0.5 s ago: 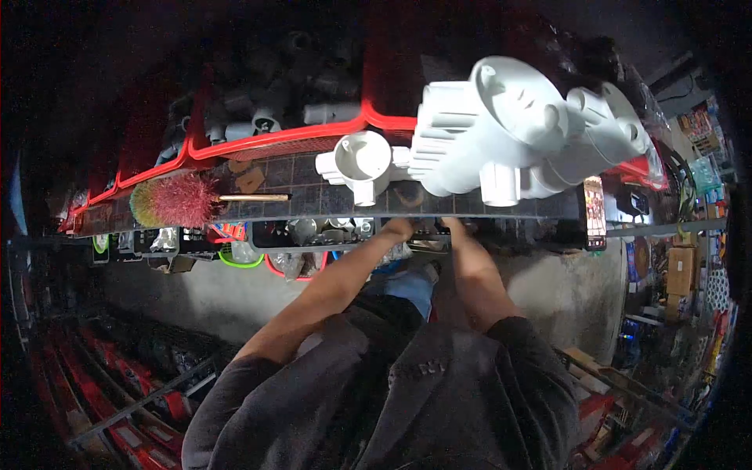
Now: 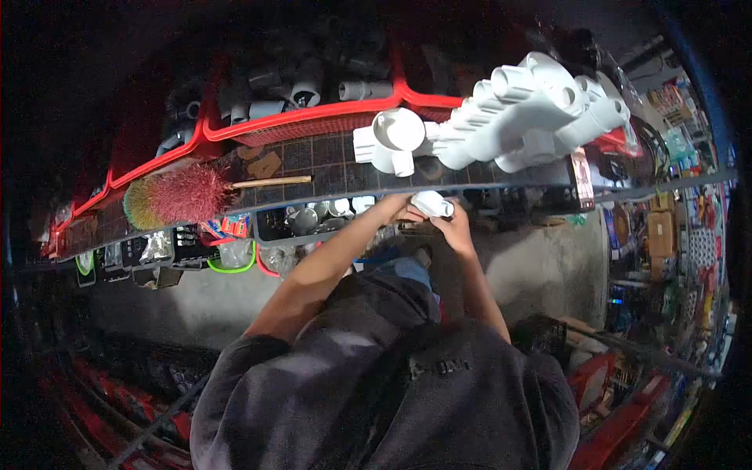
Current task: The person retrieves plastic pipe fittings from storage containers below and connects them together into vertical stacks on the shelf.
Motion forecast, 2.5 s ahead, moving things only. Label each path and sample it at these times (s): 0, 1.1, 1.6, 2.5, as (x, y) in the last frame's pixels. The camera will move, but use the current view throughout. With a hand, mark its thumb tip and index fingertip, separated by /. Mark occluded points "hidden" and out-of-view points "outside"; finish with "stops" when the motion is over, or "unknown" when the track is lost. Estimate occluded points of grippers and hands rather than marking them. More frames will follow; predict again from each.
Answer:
white round plastic pipe junction fitting: (431, 204) (378, 142) (391, 128) (401, 127)
left hand: (417, 188)/(427, 198) (349, 165)/(343, 139) (364, 145)/(352, 117) (372, 144)/(356, 124)
right hand: (433, 217)/(437, 201) (400, 186)/(437, 142) stops

